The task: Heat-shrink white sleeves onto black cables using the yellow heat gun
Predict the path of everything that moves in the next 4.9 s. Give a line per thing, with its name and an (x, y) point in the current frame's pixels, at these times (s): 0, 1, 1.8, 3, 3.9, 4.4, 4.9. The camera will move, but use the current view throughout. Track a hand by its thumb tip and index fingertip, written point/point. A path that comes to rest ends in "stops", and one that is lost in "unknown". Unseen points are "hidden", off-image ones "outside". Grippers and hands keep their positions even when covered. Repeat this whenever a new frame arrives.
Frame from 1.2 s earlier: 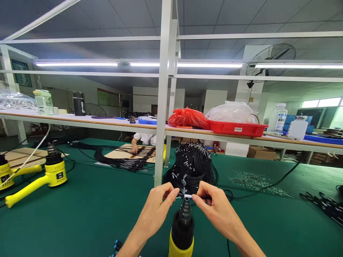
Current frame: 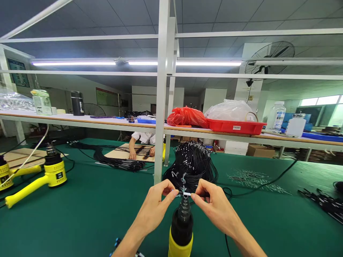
left hand: (178, 187)/(175, 198) (178, 188)/(174, 202) (179, 190)/(178, 196) (179, 190)/(178, 198) (178, 186)/(171, 204) (177, 184)/(172, 204) (177, 187)/(173, 202)

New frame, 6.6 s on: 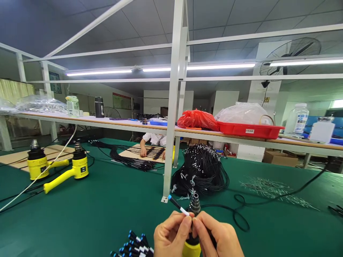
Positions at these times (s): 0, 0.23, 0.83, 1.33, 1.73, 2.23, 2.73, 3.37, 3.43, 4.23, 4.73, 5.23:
black cable with white sleeve and blue tip: (185, 212) (185, 213) (198, 195) (198, 195) stops
left hand: (192, 218)/(194, 221) (193, 220)/(194, 225) (187, 184)/(183, 203) (187, 182)/(181, 201) (189, 184)/(182, 198) (190, 185)/(185, 194) (190, 186)/(187, 193) (190, 188)/(188, 192) (190, 188)/(188, 192) (183, 176)/(185, 190) (191, 184)/(186, 199) (191, 187)/(188, 195)

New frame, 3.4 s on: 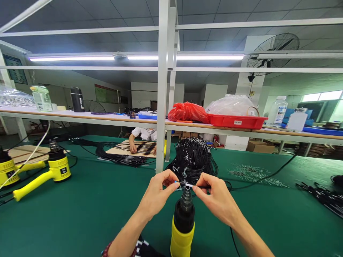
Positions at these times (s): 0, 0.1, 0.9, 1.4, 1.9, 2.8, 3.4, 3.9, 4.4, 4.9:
left hand: (181, 182)/(179, 186) (181, 182)/(179, 186) (174, 170)/(176, 184) (182, 178)/(177, 193) (182, 181)/(179, 189) (180, 177)/(179, 184) (181, 181)/(179, 189) (181, 178)/(177, 192) (180, 177)/(175, 190) (179, 175)/(174, 195)

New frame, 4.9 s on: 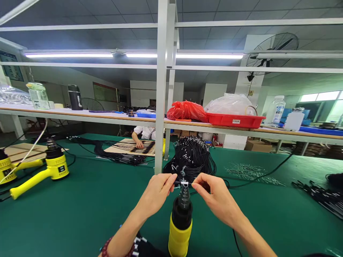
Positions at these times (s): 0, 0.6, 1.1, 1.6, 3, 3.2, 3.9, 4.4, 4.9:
left hand: (177, 173)/(172, 193) (178, 174)/(173, 187) (178, 175)/(174, 185) (177, 177)/(175, 184) (178, 175)/(174, 183) (176, 173)/(170, 188) (176, 173)/(166, 195) (177, 177)/(175, 184) (176, 174)/(169, 190)
right hand: (193, 182)/(195, 191) (193, 182)/(194, 192) (193, 183)/(193, 192) (193, 184)/(193, 192) (194, 183)/(193, 189) (194, 181)/(194, 192) (194, 183)/(200, 196) (194, 184)/(198, 193) (195, 182)/(198, 197)

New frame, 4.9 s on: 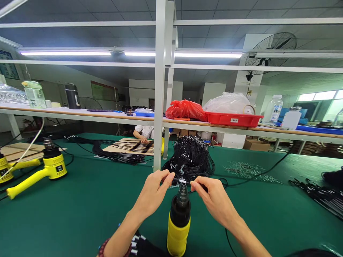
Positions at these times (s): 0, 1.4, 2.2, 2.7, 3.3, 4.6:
left hand: (174, 173)/(167, 189) (174, 173)/(167, 190) (173, 172)/(168, 190) (173, 176)/(173, 183) (174, 174)/(168, 190) (174, 177)/(173, 182)

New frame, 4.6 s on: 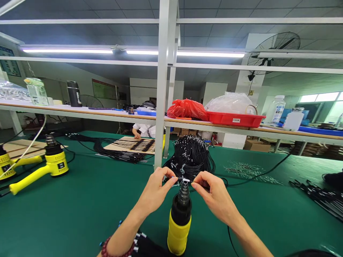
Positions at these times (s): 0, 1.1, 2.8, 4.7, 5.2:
black cable with white sleeve and blue tip: (186, 180) (186, 180) (186, 180) (212, 200) hidden
right hand: (194, 182)/(196, 190) (194, 182)/(195, 189) (193, 180)/(196, 194) (203, 203)/(203, 202) unknown

